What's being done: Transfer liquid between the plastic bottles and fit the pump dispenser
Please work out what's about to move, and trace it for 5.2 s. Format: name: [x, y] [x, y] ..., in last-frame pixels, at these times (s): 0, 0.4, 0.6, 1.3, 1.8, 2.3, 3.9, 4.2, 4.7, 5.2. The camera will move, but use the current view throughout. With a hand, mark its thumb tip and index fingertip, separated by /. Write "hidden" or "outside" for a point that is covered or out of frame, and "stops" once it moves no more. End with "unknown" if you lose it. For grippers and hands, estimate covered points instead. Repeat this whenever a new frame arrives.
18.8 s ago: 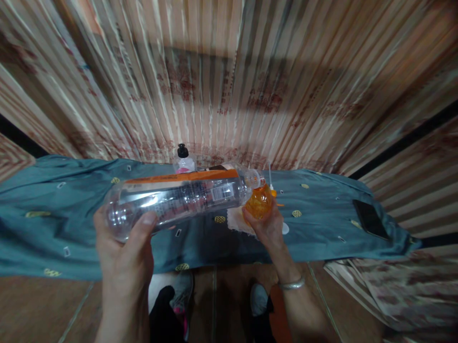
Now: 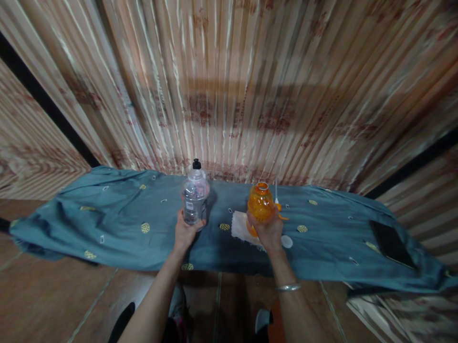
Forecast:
small translucent orange bottle: [260, 206] [261, 204] [259, 203] [255, 204] [253, 204] [247, 202] [254, 203] stops
orange pump dispenser with white tube: [277, 205] [277, 205] [277, 205] [277, 205] [277, 205] [277, 205] [278, 202] [339, 175] [394, 178] [356, 147]
right hand: [249, 210]/[264, 201] [250, 210]/[264, 200] [249, 208]/[262, 199] [244, 211]/[260, 200] [249, 212]/[259, 200] [282, 213]/[281, 206] [279, 203]/[271, 197] [337, 181]/[339, 171] [412, 177]/[403, 177] [364, 146]/[352, 148]

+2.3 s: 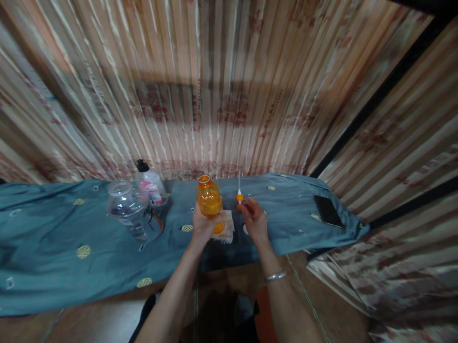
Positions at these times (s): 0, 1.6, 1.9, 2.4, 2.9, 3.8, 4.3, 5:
small translucent orange bottle: [209, 200] [216, 200] [216, 200] [217, 199] [218, 200] hidden hidden [219, 201]
orange pump dispenser with white tube: [240, 196] [240, 195] [278, 163] [312, 160] [276, 137] [221, 175] stops
left hand: [215, 203]/[211, 197] [222, 209]/[211, 196] [221, 207]/[212, 196] [218, 205]/[213, 196] [224, 210]/[208, 194] unknown
right hand: [242, 205]/[243, 198] [242, 195]/[234, 191] [277, 168]/[280, 159] [323, 158]/[320, 159] [281, 134]/[279, 137] [215, 183]/[220, 186] [213, 183]/[218, 182] [212, 186]/[211, 179]

